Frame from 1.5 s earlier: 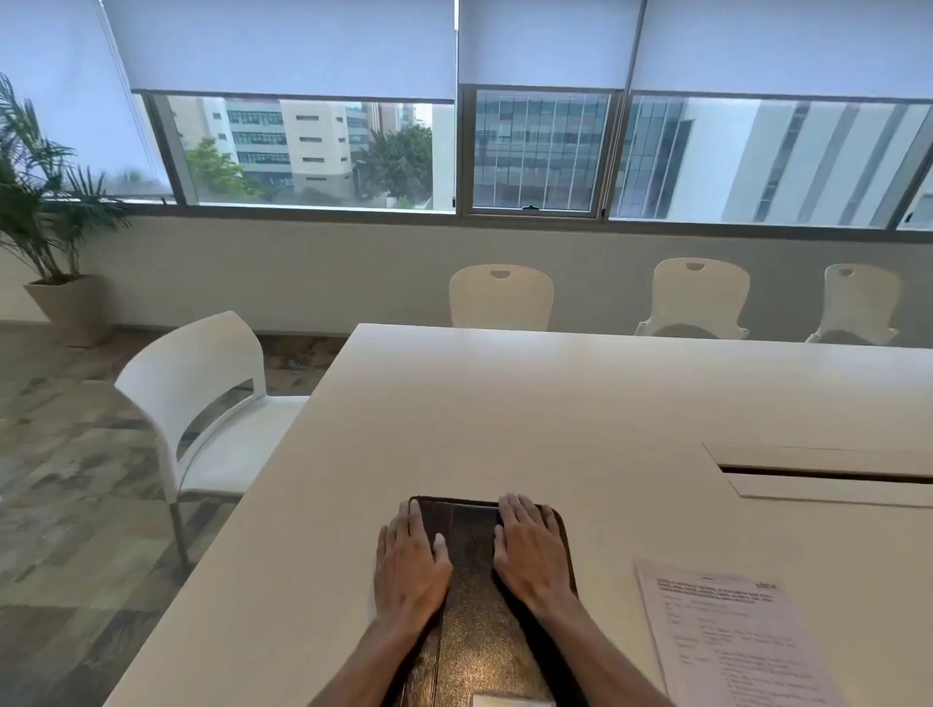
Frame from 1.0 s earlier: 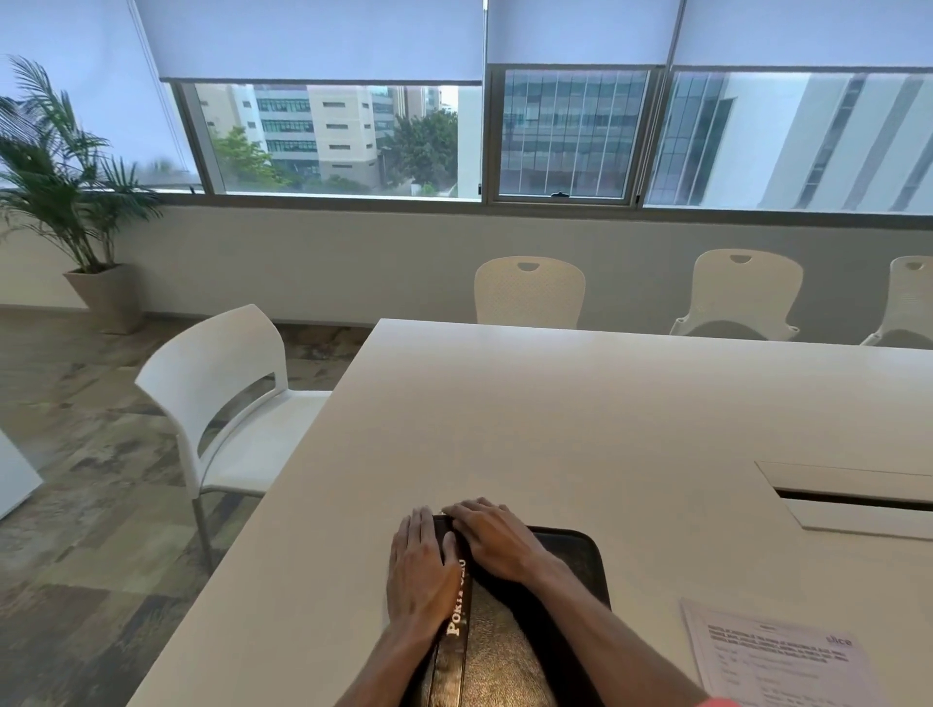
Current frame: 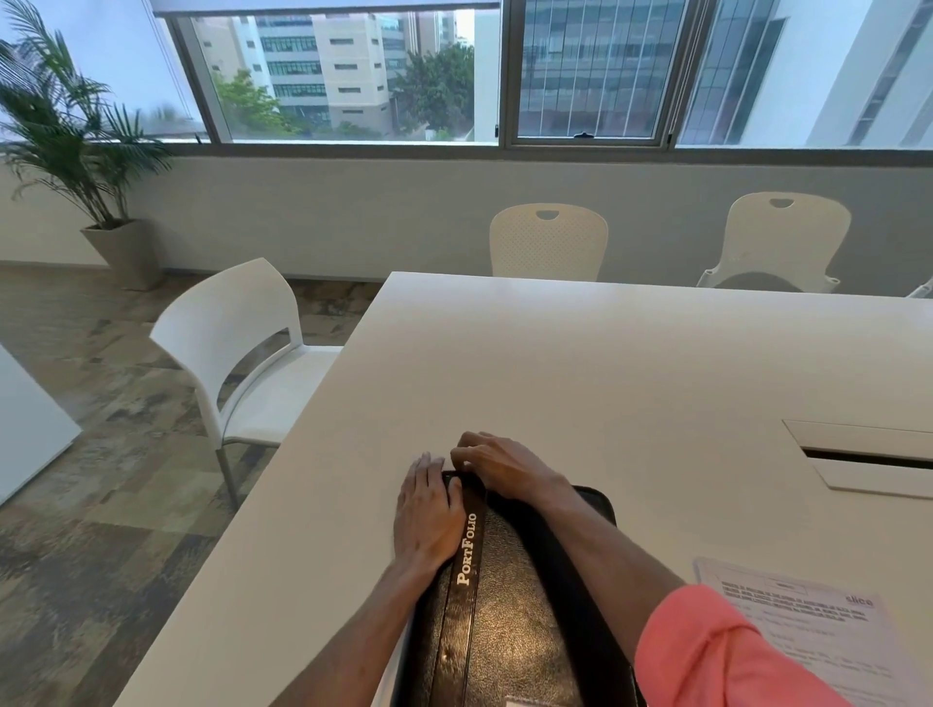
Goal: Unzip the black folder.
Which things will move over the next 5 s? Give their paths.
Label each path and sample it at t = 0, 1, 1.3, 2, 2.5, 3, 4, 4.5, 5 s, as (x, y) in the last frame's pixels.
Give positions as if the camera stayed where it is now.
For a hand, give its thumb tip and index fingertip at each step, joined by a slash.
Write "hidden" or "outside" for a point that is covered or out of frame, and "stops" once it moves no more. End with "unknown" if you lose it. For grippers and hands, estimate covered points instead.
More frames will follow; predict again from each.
black zippered portfolio folder: (503, 612) (523, 639) (518, 639) (518, 630) (515, 625) (514, 629) (505, 623) (504, 618) (497, 602)
left hand: (453, 475)/(441, 455) (466, 491)/(478, 468) (507, 484)/(512, 470) (533, 483)/(535, 470) (531, 482)/(528, 474) (534, 486)/(528, 474) (620, 616)/(629, 564) (620, 593)/(625, 574) (594, 569)/(597, 530)
right hand: (466, 461)/(466, 463) (586, 474)/(576, 474) (586, 475)/(565, 480) (602, 478)/(598, 482) (630, 529)/(628, 530) (638, 593)/(640, 590) (658, 648)/(655, 640) (651, 645)/(650, 642) outside

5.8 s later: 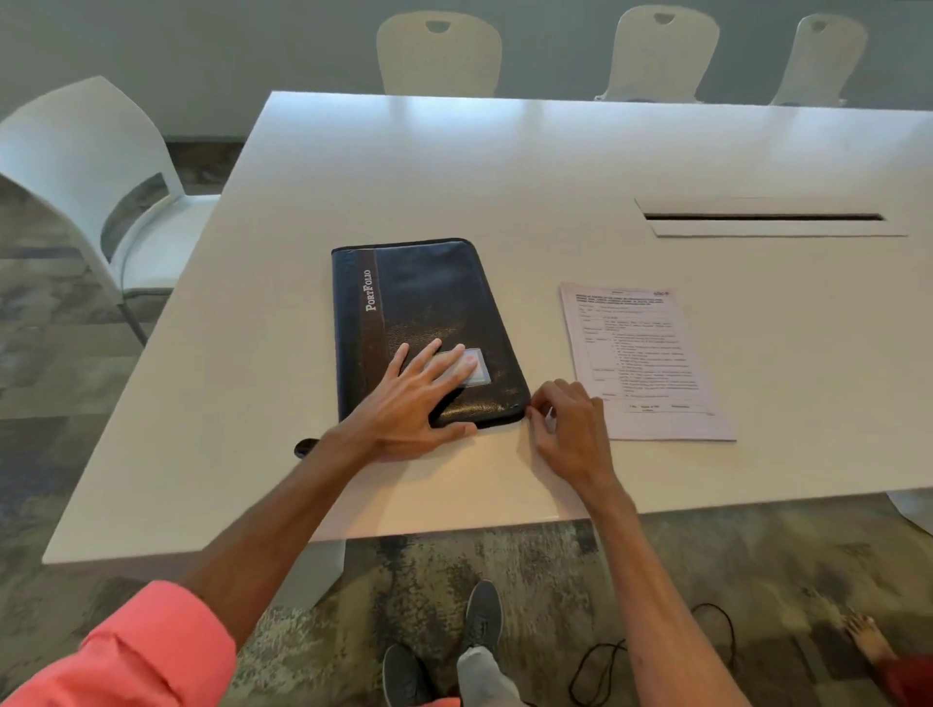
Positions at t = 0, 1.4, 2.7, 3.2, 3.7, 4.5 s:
black zippered portfolio folder: (423, 332) (419, 334) (428, 332) (428, 331) (434, 332) (451, 320)
left hand: (474, 424)/(471, 355) (370, 374)/(347, 334) (388, 384)/(354, 334) (387, 367)/(340, 320) (416, 364)/(368, 316) (444, 242)/(417, 205)
right hand: (534, 413)/(536, 413) (382, 459)/(385, 456) (334, 481)/(340, 474) (437, 390)/(437, 399) (513, 354)/(531, 345) (522, 232)/(496, 260)

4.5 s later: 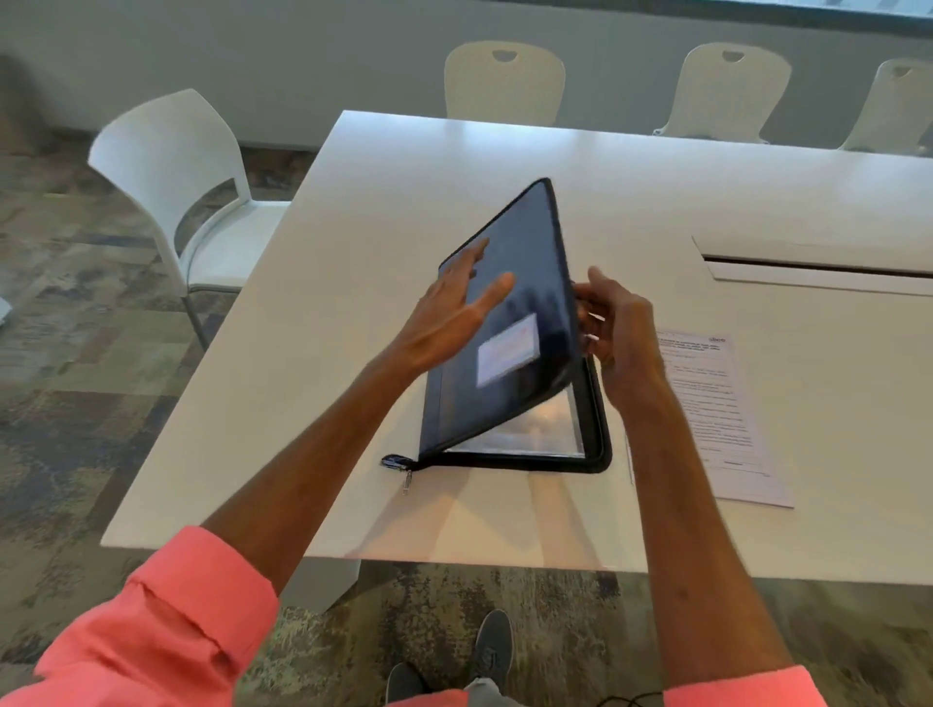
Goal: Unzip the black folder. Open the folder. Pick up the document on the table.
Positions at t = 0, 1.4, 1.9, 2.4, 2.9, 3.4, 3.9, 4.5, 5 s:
black zippered portfolio folder: (503, 350) (417, 365) stops
printed paper document: (707, 413) (707, 413) (707, 413) (707, 413) (683, 408) (683, 407) (686, 402) (772, 294) (772, 289)
left hand: (508, 276)/(482, 237) (333, 326)/(283, 298) (377, 306)/(324, 279) (574, 315)/(543, 273) (652, 353)/(632, 311) (651, 358)/(628, 312) (641, 355)/(617, 320) (709, 262)/(714, 257) (716, 291)/(716, 282)
right hand: (587, 273)/(557, 298) (423, 368)/(425, 335) (463, 352)/(463, 320) (619, 342)/(624, 318) (736, 389)/(758, 391) (727, 391)/(751, 394) (737, 384)/(743, 385) (834, 298)/(826, 298) (774, 328)/(770, 322)

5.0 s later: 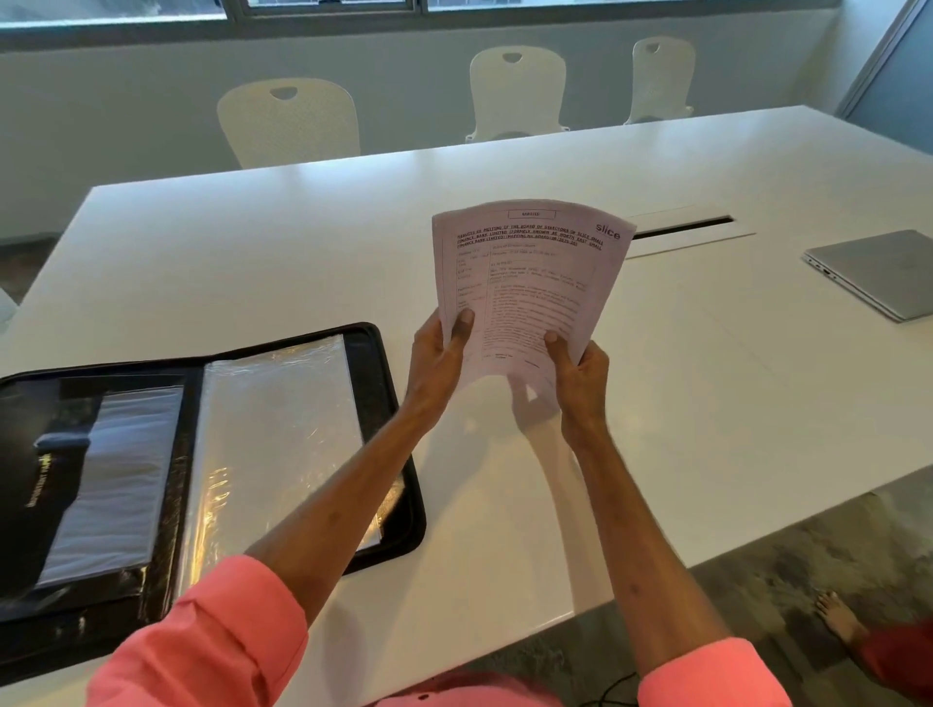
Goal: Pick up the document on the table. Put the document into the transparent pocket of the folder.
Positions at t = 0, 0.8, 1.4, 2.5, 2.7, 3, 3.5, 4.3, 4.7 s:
printed paper document: (522, 299) (373, 325) (272, 319) (359, 231) (349, 228) (353, 223) (362, 212) (349, 195) (289, 201)
left hand: (472, 314)/(477, 301) (317, 318)/(329, 314) (213, 321)/(224, 317) (264, 382)/(269, 361) (260, 383)/(265, 369) (261, 373)/(254, 360) (283, 381)/(273, 361) (285, 371)/(285, 351) (290, 381)/(287, 347)
right hand: (548, 332)/(543, 326) (416, 297)/(413, 296) (306, 296)/(307, 292) (376, 254)/(385, 243) (368, 252)/(373, 238) (368, 247)/(376, 234) (377, 239)/(385, 224) (367, 224)/(376, 212) (324, 230)/(326, 229)

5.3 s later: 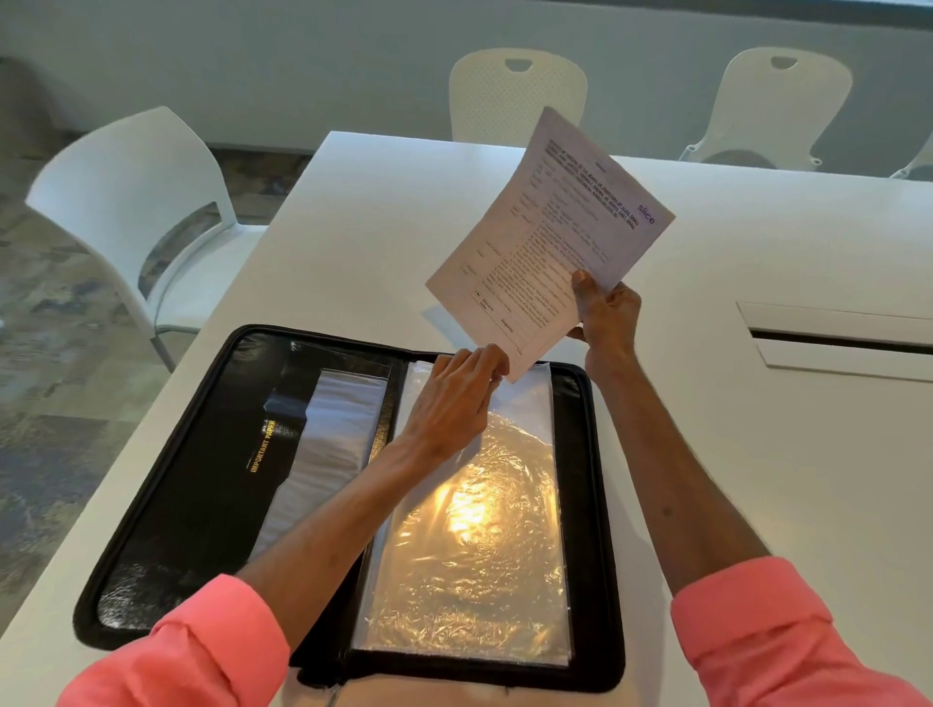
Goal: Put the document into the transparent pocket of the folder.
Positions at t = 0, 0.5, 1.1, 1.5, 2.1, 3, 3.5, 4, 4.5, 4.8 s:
printed paper document: (551, 248) (521, 281) (523, 276) (514, 286) (490, 309) (497, 326) (497, 320) (493, 370) (489, 386) (482, 431)
left hand: (490, 380)/(497, 370) (480, 378)/(476, 367) (427, 361)/(426, 353) (423, 358)/(422, 352) (429, 360)/(427, 352) (499, 375)/(497, 371) (558, 359)/(551, 355) (497, 372)/(486, 368) (478, 370)/(474, 367) (477, 369)/(474, 367)
right hand: (579, 273)/(576, 270) (557, 289)/(553, 285) (556, 291)/(553, 287) (547, 295)/(544, 288) (530, 303)/(527, 301) (532, 329)/(529, 313) (533, 323)/(531, 307) (527, 307)/(525, 302) (532, 317)/(528, 302) (524, 337)/(527, 335)

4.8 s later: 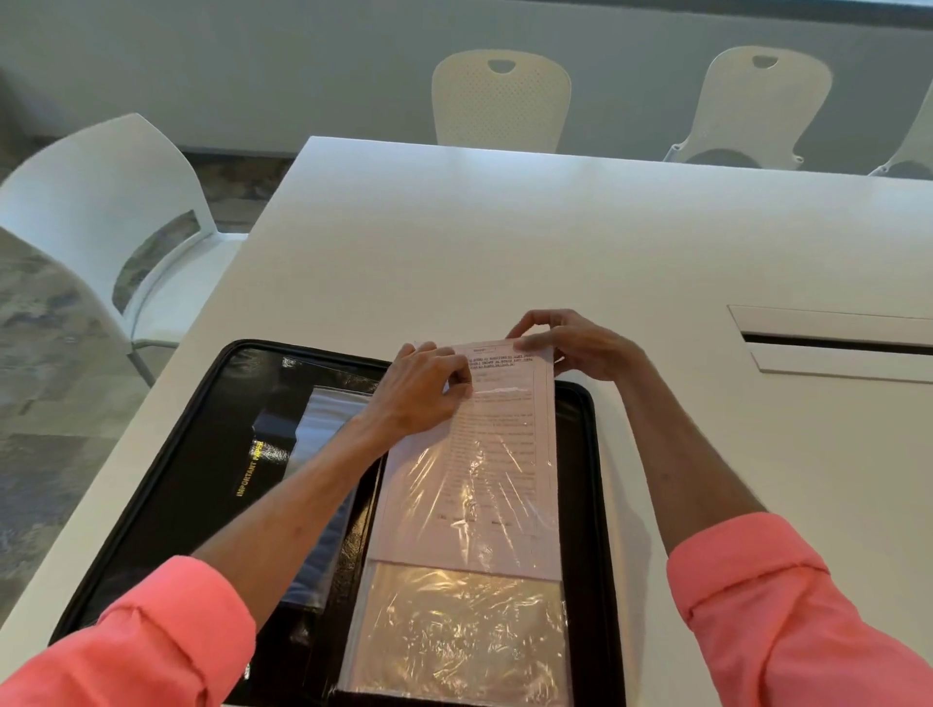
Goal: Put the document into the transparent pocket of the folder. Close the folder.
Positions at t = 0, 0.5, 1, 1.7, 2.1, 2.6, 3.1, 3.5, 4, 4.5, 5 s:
black zippered portfolio folder: (359, 525) (359, 525) (359, 525) (359, 525) (359, 525) (359, 525) (359, 525) (359, 525) (364, 538) (344, 546) (397, 604)
printed paper document: (474, 452) (467, 493) (467, 520) (463, 539) (463, 544) (460, 557) stops
left hand: (467, 383)/(464, 382) (468, 380)/(460, 373) (468, 381)/(463, 380) (464, 381)/(461, 383) (467, 381)/(461, 379) (466, 389)/(464, 373) (414, 435)/(406, 392) (247, 463)/(224, 418) (127, 479)/(130, 458) (66, 447)/(114, 425) (289, 494)/(308, 418)
right hand: (515, 349)/(518, 347) (498, 367)/(492, 365) (484, 394)/(499, 396) (492, 385)/(496, 391) (492, 382)/(492, 384) (504, 385)/(494, 370) (443, 426)/(450, 396) (296, 458)/(313, 409) (210, 518)/(253, 446) (210, 514)/(260, 441) (374, 457)/(341, 475)

